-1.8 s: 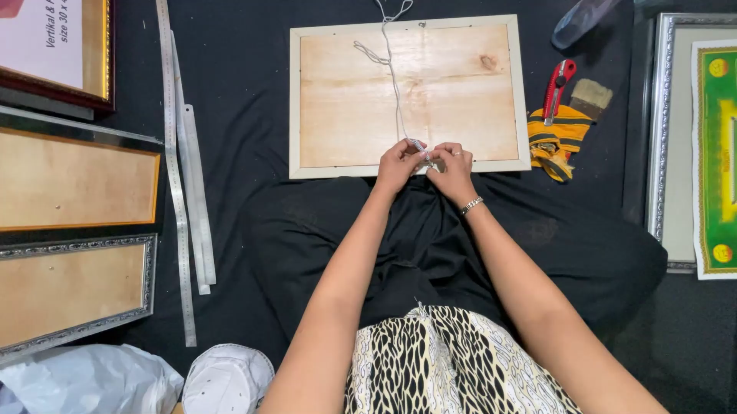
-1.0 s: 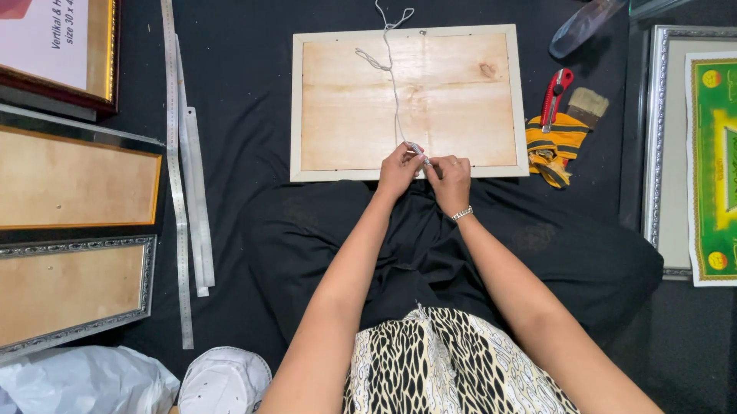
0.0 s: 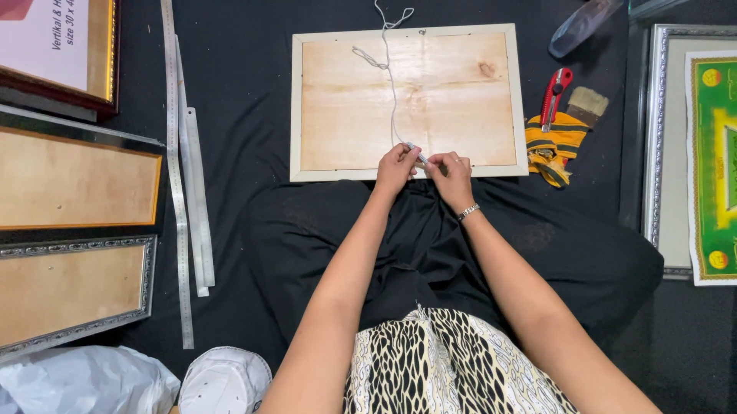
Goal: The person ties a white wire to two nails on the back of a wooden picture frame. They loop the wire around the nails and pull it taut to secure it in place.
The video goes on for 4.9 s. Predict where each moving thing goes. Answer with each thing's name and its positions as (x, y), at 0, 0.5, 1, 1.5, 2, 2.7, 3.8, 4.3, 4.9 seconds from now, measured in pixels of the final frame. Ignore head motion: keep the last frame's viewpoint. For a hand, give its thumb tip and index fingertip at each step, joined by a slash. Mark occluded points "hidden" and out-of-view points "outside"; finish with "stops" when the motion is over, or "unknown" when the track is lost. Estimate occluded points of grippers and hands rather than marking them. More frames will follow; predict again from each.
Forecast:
left hand: (419, 148)/(419, 154) (424, 157)/(421, 158) (420, 152)/(419, 153) (427, 154)/(422, 157) (420, 151)/(418, 157) (420, 152)/(420, 157) (421, 161)/(421, 156) (429, 163)/(426, 161) (428, 163)/(425, 161)

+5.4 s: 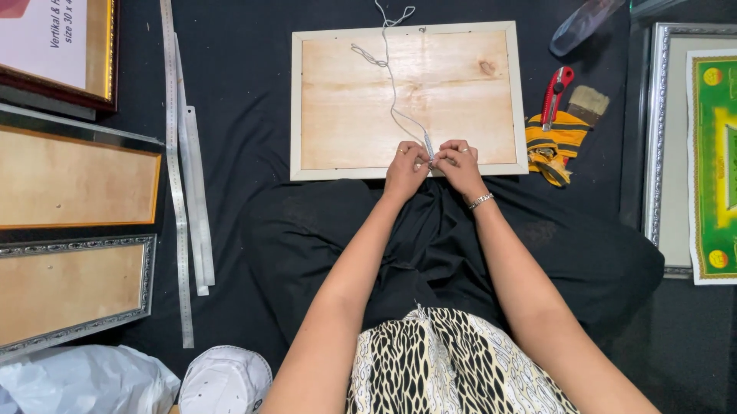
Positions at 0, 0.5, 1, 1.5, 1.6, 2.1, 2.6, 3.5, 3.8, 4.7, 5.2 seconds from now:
white wire: (394, 91) (393, 92) (393, 91) (387, 92) (386, 92) (385, 92) (381, 90) stops
left hand: (428, 166)/(426, 161) (426, 164)/(422, 163) (417, 148)/(414, 159) (403, 133)/(403, 139) (398, 137)/(399, 139) (396, 137)/(396, 142) (394, 134)/(394, 139) (382, 130)/(386, 134) (381, 128)/(384, 133) (422, 166)/(425, 160) (428, 164)/(425, 160)
right hand: (434, 164)/(434, 162) (430, 166)/(431, 161) (426, 168)/(429, 161) (432, 168)/(426, 156) (434, 158)/(427, 150) (400, 144)/(401, 144) (401, 147)/(401, 146) (408, 151)/(410, 150) (408, 150)/(408, 149) (431, 168)/(435, 163) (431, 168)/(433, 163)

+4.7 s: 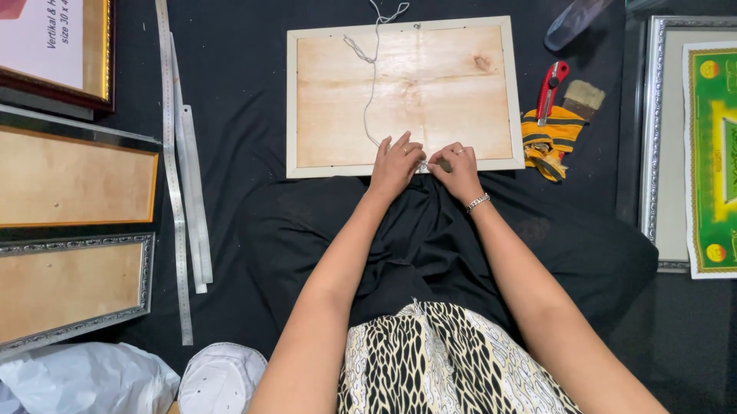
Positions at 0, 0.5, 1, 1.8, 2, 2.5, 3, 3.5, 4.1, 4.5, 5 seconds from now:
white wire: (373, 87) (378, 88) (381, 86) (376, 87) (373, 86) (377, 84) (370, 88) (356, 85) (353, 82) (350, 90) (399, 115)
left hand: (420, 164)/(422, 158) (425, 162)/(422, 158) (421, 164)/(424, 154) (419, 164)/(426, 154) (420, 167)/(425, 158) (428, 160)/(428, 157) (407, 148)/(406, 145) (390, 138)/(389, 138) (386, 140)/(390, 141) (394, 157)/(394, 146) (390, 175)/(385, 166)
right hand: (428, 166)/(432, 161) (429, 166)/(430, 162) (423, 177)/(436, 171) (425, 170)/(434, 171) (429, 167)/(436, 168) (435, 165)/(433, 167) (444, 152)/(441, 156) (406, 143)/(403, 139) (402, 154)/(403, 152) (503, 132)/(515, 122) (515, 135)/(522, 132)

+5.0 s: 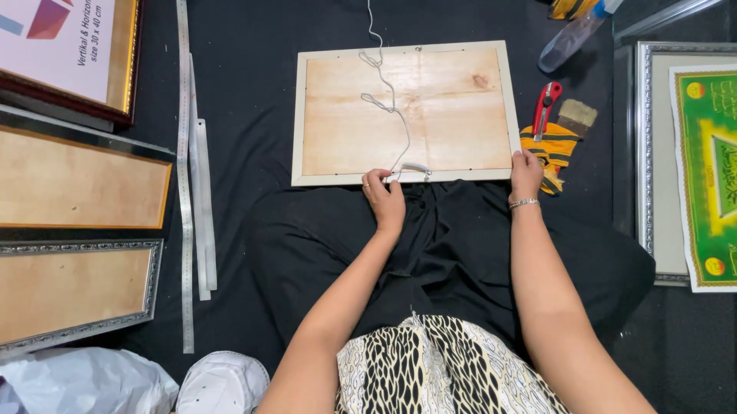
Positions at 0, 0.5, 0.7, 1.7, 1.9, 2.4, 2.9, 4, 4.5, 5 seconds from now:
cream wooden picture frame: (404, 113) (406, 111) (399, 115) (385, 133) (410, 139) (430, 154) (433, 150) (432, 136) (434, 132) (441, 131)
white wire: (396, 110) (451, 119) stops
left hand: (392, 186)/(388, 177) (421, 174)/(403, 172) (411, 166)/(389, 165) (388, 182)/(379, 173) (383, 191)/(379, 178) (360, 184)/(367, 167) (367, 143)/(370, 129) (326, 136)/(298, 120) (338, 144)/(316, 145) (336, 136)/(321, 127)
right hand: (514, 151)/(520, 147) (518, 148)/(520, 145) (511, 150)/(512, 154) (507, 168)/(483, 196) (567, 149)/(529, 141) (527, 137)/(495, 143) (499, 154)/(496, 162) (477, 161)/(467, 183) (471, 165)/(460, 182) (461, 169)/(445, 178)

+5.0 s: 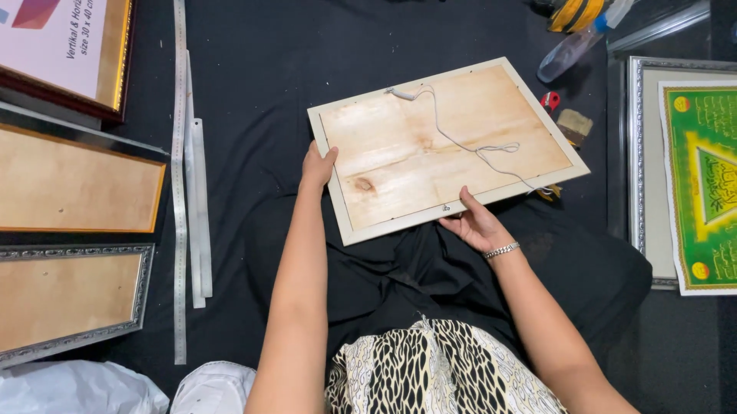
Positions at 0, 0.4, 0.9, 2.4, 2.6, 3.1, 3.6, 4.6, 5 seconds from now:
cream wooden picture frame: (441, 145) (444, 133) (434, 116) stops
white wire: (466, 148) (466, 148) (466, 148) (469, 140) (463, 147) (416, 145) (397, 153) (438, 113) (438, 98)
left hand: (335, 147)/(318, 138) (331, 139)/(320, 140) (390, 183)/(392, 176) (383, 169)/(386, 171) (391, 171)/(390, 175) (422, 155)/(429, 164) (378, 156)/(385, 154) (350, 74)/(355, 83) (411, 103)/(383, 58)
right hand: (463, 184)/(446, 192) (453, 172)/(440, 180) (434, 165)/(422, 173) (470, 187)/(466, 173) (463, 186)/(461, 183) (438, 208)/(428, 212) (511, 163)/(504, 154) (505, 164)/(498, 165) (459, 168)/(451, 162)

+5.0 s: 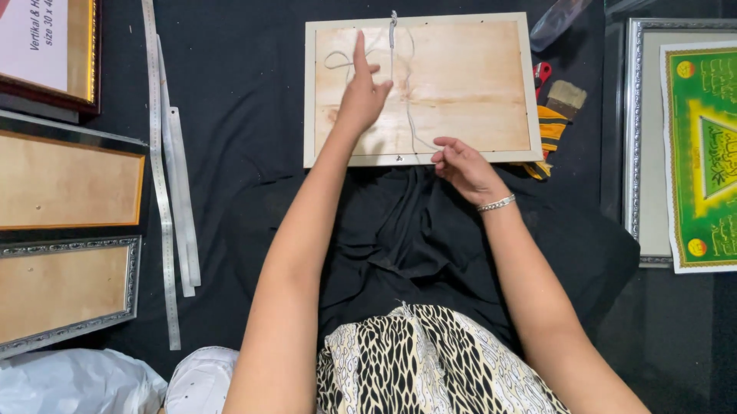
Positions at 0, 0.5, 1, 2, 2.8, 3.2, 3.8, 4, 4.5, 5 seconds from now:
white wire: (394, 76) (391, 84) (393, 85) (392, 85) (393, 84) (393, 84) (401, 130) (402, 130) (394, 130) (424, 131)
left hand: (391, 81)/(358, 33) (397, 162)/(393, 152) (403, 164)/(406, 148) (400, 162)/(402, 155) (395, 155)/(391, 154) (397, 151)/(399, 147) (398, 164)/(400, 158) (398, 162)/(398, 150) (403, 166)/(402, 152) (404, 162)/(405, 160)
right hand: (443, 148)/(435, 142) (435, 167)/(425, 153) (418, 172)/(416, 159) (412, 160)/(415, 158) (410, 166)/(414, 147) (397, 159)/(399, 156) (559, 79)/(555, 73) (504, 116)/(548, 87) (404, 157)/(407, 153) (524, 46)/(519, 51)

